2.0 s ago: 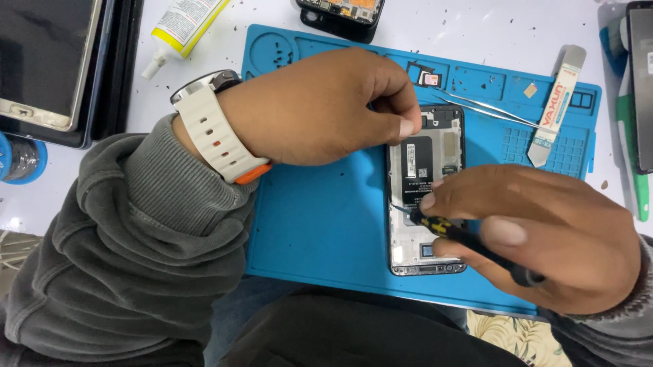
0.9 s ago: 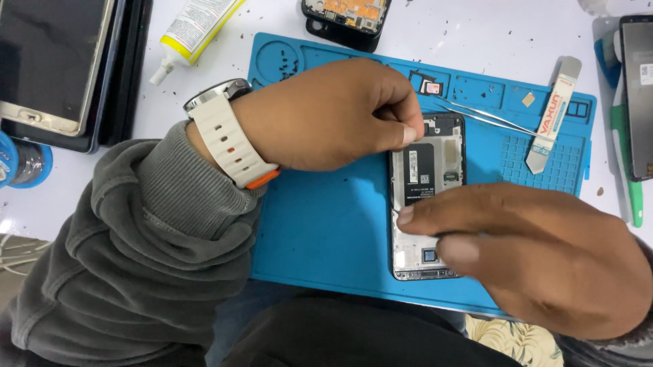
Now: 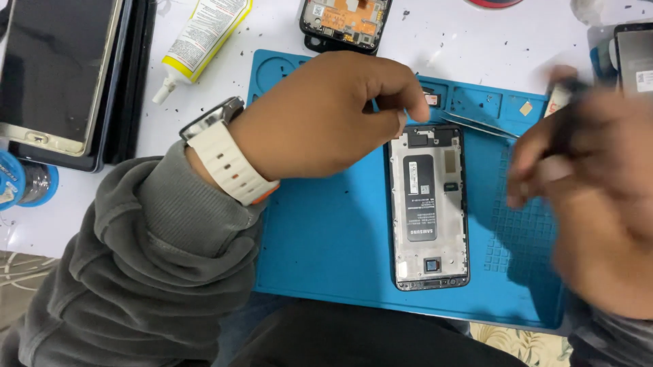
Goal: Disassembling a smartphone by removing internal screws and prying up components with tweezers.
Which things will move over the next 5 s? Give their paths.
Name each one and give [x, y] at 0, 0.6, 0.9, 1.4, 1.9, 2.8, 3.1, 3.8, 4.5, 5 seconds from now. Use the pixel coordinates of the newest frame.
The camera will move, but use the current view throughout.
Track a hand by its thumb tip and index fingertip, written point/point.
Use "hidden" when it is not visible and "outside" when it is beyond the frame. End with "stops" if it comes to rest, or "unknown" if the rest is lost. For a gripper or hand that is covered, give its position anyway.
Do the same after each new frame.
opened Samsung smartphone: [428, 207] [435, 172] [433, 153] [451, 140] [448, 153] stops
black and yellow screwdriver: [566, 117] [481, 178] [526, 135] [541, 217] [517, 220] [500, 234] [494, 232] [483, 229] [486, 223] [489, 213]
left hand: [402, 112]/[421, 121] [376, 148]/[346, 158] [369, 180]/[353, 196] [396, 144]/[423, 134] [392, 145]/[407, 142] [390, 144]/[408, 138] [390, 143]/[406, 139] [390, 141]/[404, 140] [390, 143]/[408, 135] [391, 144]/[410, 136]
right hand: [541, 163]/[521, 166] [465, 268]/[481, 155] [495, 219]/[530, 102] [547, 230]/[526, 205] [515, 218]/[489, 195] [520, 250]/[482, 208] [497, 244]/[454, 210] [495, 249]/[488, 231] [497, 243]/[482, 216] [501, 215]/[477, 176]

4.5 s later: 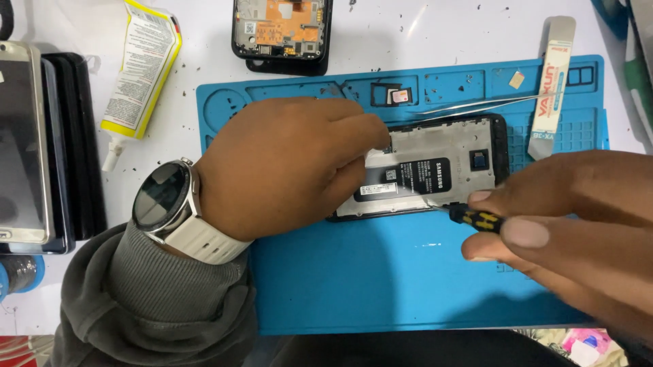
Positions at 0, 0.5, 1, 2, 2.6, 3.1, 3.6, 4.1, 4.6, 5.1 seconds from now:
black and yellow screwdriver: [485, 220] [479, 219] [479, 222] [478, 223] [537, 179] [599, 168] [582, 181] [562, 183] [558, 177] [627, 117]
left hand: [356, 158]/[374, 144] [357, 159]/[376, 145] [360, 158]/[370, 150] [364, 149]/[389, 144] [328, 66]/[330, 35] [377, 117]/[396, 155] [403, 129]/[404, 179] [406, 130]/[409, 175] [405, 126]/[413, 176] [384, 153]/[368, 126]
right hand: [499, 244]/[480, 212] [492, 222]/[460, 176] [497, 230]/[452, 193] [471, 231]/[444, 189] [536, 176]/[494, 160] [608, 155]/[586, 143] [587, 201]/[581, 159] [594, 211]/[563, 148] [580, 194]/[559, 149] [607, 193]/[562, 147]

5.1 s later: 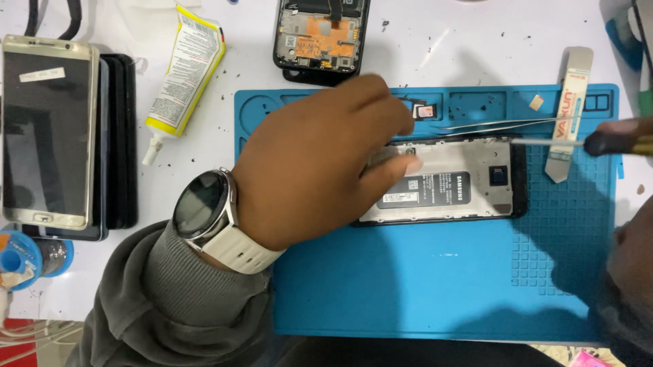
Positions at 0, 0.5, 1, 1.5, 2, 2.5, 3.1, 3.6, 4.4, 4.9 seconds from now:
opened Samsung smartphone: [437, 180] [434, 175] [448, 204] stops
black and yellow screwdriver: [635, 145] [616, 144] [557, 161] [543, 157] [543, 157] [536, 164] [504, 179] [516, 163] [516, 163] [527, 162]
left hand: [409, 162]/[397, 136] [401, 170]/[395, 149] [395, 197]/[408, 181] [395, 194]/[408, 180] [396, 194]/[408, 179] [395, 193]/[405, 179] [395, 197]/[411, 176] [397, 204]/[402, 168] stops
right hand: [613, 218]/[570, 170] [636, 157]/[608, 126] [579, 159]/[549, 134] [559, 157]/[537, 129] [558, 164]/[535, 129] [552, 165]/[528, 143] [511, 186]/[469, 148] [514, 184]/[521, 137] [524, 186]/[571, 105] [508, 205]/[547, 124]

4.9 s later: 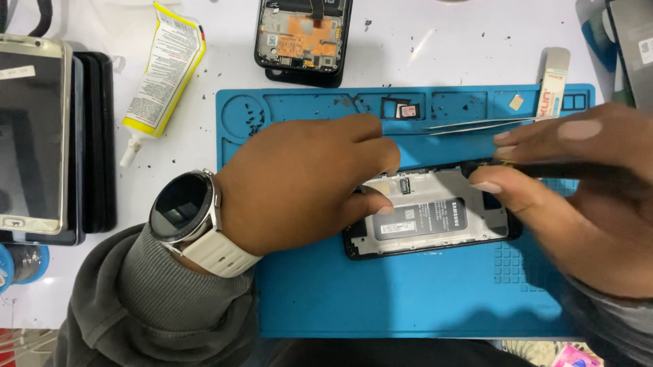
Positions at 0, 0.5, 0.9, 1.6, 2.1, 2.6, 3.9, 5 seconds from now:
black and yellow screwdriver: [505, 165] [473, 176] [485, 163] [499, 166] [515, 171] [511, 169] [602, 92] [557, 96]
curved metal tweezers: [482, 124] [482, 124] [482, 124] [482, 124] [482, 124] [482, 124] [482, 124] [552, 128]
left hand: [383, 208]/[381, 170] [386, 207]/[377, 171] [399, 209]/[378, 171] [385, 206]/[379, 172] [388, 207]/[380, 171] [386, 207]/[380, 170] [385, 217]/[397, 173] [375, 214]/[373, 173]
right hand: [487, 208]/[523, 128] [462, 198]/[486, 127] [505, 169]/[514, 111] [496, 190]/[520, 120] [509, 197]/[508, 124] [502, 184]/[514, 116] [570, 82]/[585, 28] [521, 134]/[538, 99]

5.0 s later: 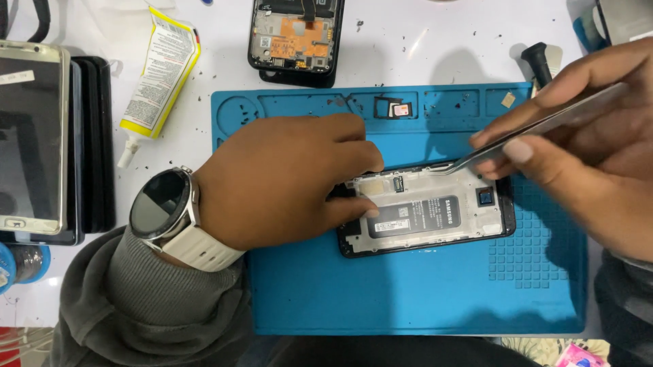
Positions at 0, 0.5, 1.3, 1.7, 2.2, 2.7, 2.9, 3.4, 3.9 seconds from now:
curved metal tweezers: [541, 126] [515, 138] [518, 146] [521, 148] [489, 162] [498, 158] [496, 158] [480, 164] [480, 154]
left hand: [370, 213]/[368, 173] [371, 212]/[364, 175] [368, 214]/[369, 178] [366, 212]/[366, 176] [367, 213]/[365, 175] [367, 210]/[364, 175] [366, 211]/[365, 176] [366, 211]/[365, 175] [354, 210]/[329, 179]
right hand: [514, 133]/[530, 98] [477, 155]/[485, 154] [468, 160]/[515, 133] [485, 154]/[485, 146] [466, 169]/[479, 157] [477, 164]/[481, 148] [478, 163]/[491, 152] [464, 166]/[496, 155] [460, 157]/[518, 129]

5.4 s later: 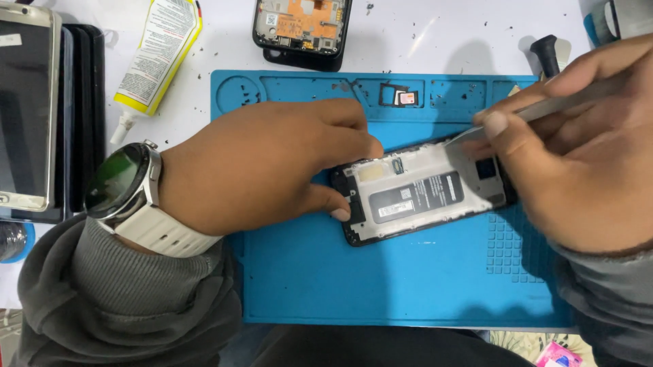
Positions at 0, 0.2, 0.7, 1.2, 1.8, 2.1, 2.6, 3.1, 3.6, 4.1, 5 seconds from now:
opened Samsung smartphone: [422, 188] [431, 203] [436, 204] [437, 200] [435, 202] [433, 201] [434, 199] [436, 232] [431, 230] stops
curved metal tweezers: [536, 110] [490, 144] [491, 145] [493, 151] [486, 153] [464, 144] [493, 141] [518, 183] [425, 222] [428, 207] [426, 209]
left hand: [339, 214]/[372, 162] [347, 212]/[384, 179] [353, 214]/[365, 171] [353, 216]/[361, 175] [356, 217]/[362, 171] [358, 219]/[359, 172] [356, 218]/[364, 172] [363, 226]/[370, 184] [362, 222]/[362, 177] [361, 224]/[360, 181] [362, 224]/[352, 187]
right hand: [488, 111]/[554, 87] [456, 150]/[516, 127] [454, 147]/[475, 146] [448, 154]/[508, 136] [448, 150]/[511, 133] [429, 145]/[491, 129] [445, 138]/[510, 126] [482, 176]/[479, 175] [468, 293]/[447, 245] [452, 289]/[442, 258] [436, 282]/[446, 279]

